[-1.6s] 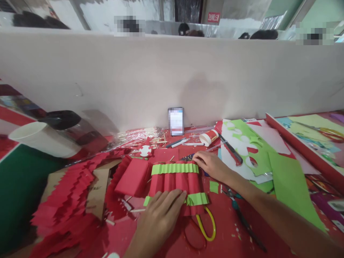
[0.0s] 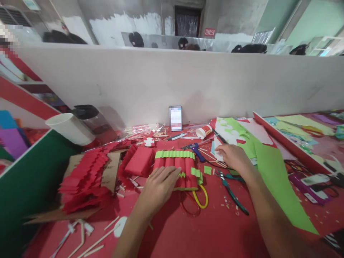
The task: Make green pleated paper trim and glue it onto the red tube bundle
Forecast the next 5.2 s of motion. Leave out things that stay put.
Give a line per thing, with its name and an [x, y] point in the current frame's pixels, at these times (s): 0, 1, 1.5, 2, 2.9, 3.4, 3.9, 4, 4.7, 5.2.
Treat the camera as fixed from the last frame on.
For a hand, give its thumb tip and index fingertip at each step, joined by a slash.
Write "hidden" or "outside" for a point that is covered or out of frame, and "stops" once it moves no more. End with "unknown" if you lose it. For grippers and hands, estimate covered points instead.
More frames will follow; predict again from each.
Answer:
long green pleated paper strip: [193, 173] [132, 186] [195, 184] [179, 174] [181, 184] stops
left hand: [175, 179]/[180, 172] [111, 166]/[115, 162] [165, 168]/[166, 166] [178, 177]/[181, 179] [175, 184]/[181, 179] [178, 195]/[179, 181] [180, 193]/[180, 186] [179, 193]/[180, 186] [174, 188]/[179, 179] [172, 192]/[182, 187]
right hand: [220, 152]/[216, 152] [226, 188]/[218, 181] [194, 184]/[189, 175] [183, 183]/[183, 180] [190, 184]/[184, 187] [189, 184]/[184, 187] [191, 182]/[182, 179] [192, 181]/[184, 174] [187, 190]/[182, 180] [187, 191]/[182, 180]

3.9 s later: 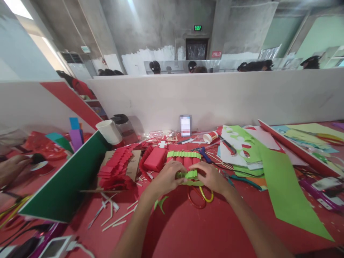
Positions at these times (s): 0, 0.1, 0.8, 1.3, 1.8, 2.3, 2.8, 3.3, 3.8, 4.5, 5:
long green pleated paper strip: [189, 174] [190, 174] [188, 175] [188, 175] [190, 175] [189, 175] [189, 175] [184, 166] stops
left hand: [187, 181]/[188, 176] [187, 181]/[187, 176] [182, 176]/[187, 170] [181, 179]/[189, 176] [184, 177]/[189, 171] [182, 174]/[183, 172] [185, 172]/[183, 171] stops
right hand: [197, 173]/[189, 170] [198, 173]/[191, 166] [193, 180]/[189, 171] [193, 180]/[190, 171] [193, 181]/[189, 169] [192, 182]/[189, 168] [193, 182]/[190, 165] [223, 160]/[219, 157] [218, 152]/[216, 150] [225, 148]/[229, 144] [219, 156]/[219, 156]

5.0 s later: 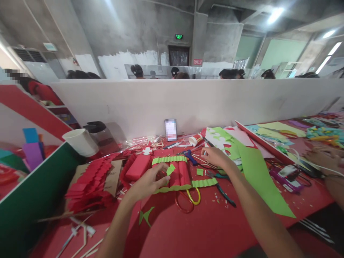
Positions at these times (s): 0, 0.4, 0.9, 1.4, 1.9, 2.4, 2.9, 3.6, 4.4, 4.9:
long green pleated paper strip: [170, 170] [169, 169] [169, 168] [169, 167] [171, 166] [177, 167] [177, 164] [167, 175] stops
red and yellow handled scissors: [188, 198] [188, 198] [185, 199] [185, 199] [209, 192] [220, 197] [220, 189] [202, 187] [197, 183] [197, 184]
red paper tube bundle with green trim: [175, 174] [175, 174] [175, 174] [175, 174] [175, 172] [181, 179] [178, 173] [166, 178] stops
left hand: [170, 176]/[169, 175] [170, 176]/[169, 173] [170, 175]/[169, 172] [171, 174]/[169, 173] [171, 173]/[170, 171] [177, 175]/[176, 172] [179, 170]/[176, 167] [178, 165]/[170, 165] [176, 162]/[173, 165] [169, 167]/[175, 167]
right hand: [203, 158]/[204, 157] [218, 196]/[213, 174] [194, 195]/[196, 196] [195, 201]/[189, 190] [218, 202]/[204, 187] [235, 201]/[214, 192] [235, 192]/[215, 185] [211, 204]/[199, 187] [195, 184]/[190, 184] [193, 184]/[188, 185]

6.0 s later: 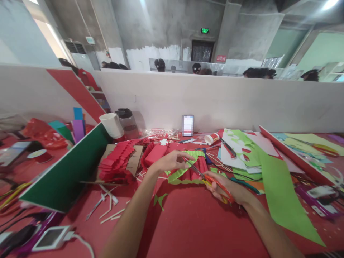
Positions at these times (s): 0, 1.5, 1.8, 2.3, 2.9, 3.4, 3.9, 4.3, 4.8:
long green pleated paper strip: [180, 172] [179, 173] [179, 174] [179, 174] [178, 173] [194, 169] [199, 170] [197, 168] [192, 168]
red and yellow handled scissors: [212, 183] [211, 182] [210, 182] [209, 181] [215, 182] [240, 156] [237, 153] [244, 156] [244, 156]
small green pleated paper offcut: hidden hidden hidden hidden hidden [202, 163] [206, 164] [205, 166] [219, 152]
left hand: [191, 168]/[195, 161] [190, 169]/[195, 163] [190, 170]/[195, 162] [189, 171]/[194, 161] [188, 170]/[194, 160] [192, 172]/[199, 169] [188, 173]/[205, 172] [188, 173]/[204, 172] [194, 170]/[197, 165]
right hand: [207, 185]/[203, 184] [203, 184]/[201, 182] [204, 182]/[201, 181] [201, 185]/[200, 182] [209, 185]/[207, 184] [238, 158]/[240, 155] [235, 154]/[235, 149] [206, 169]/[202, 167] [219, 153]/[219, 150]

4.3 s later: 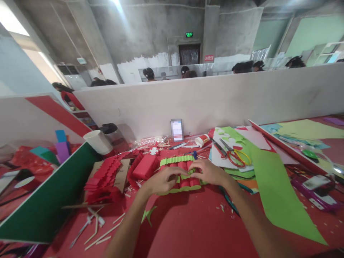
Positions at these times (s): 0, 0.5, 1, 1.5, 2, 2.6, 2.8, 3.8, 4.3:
long green pleated paper strip: [183, 176] [177, 177] [177, 178] [177, 181] [173, 175] [153, 182] [154, 180] [178, 184] [181, 186]
small green pleated paper offcut: [191, 172] [208, 154] [209, 159] stops
left hand: [173, 183]/[190, 179] [178, 179]/[182, 173] [178, 180]/[182, 179] [179, 182]/[184, 181] [175, 178]/[174, 166] [158, 171]/[160, 168] [157, 171]/[157, 170] [171, 182]/[171, 184] [177, 181]/[176, 187]
right hand: [192, 176]/[188, 174] [208, 155]/[209, 152] [212, 185]/[211, 178] [212, 184]/[212, 177] [204, 187]/[198, 179] [205, 186]/[201, 184] [209, 185]/[201, 185] [189, 184]/[192, 186] [187, 185]/[184, 186]

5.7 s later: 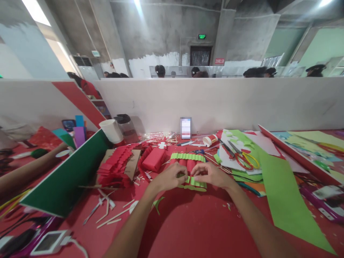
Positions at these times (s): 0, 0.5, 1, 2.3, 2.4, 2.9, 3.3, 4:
left hand: [186, 178]/[185, 182] [186, 177]/[186, 182] [188, 178]/[186, 183] [190, 179]/[187, 182] [189, 180]/[187, 183] [189, 180]/[186, 183] [186, 169]/[186, 174] [188, 185]/[190, 179]

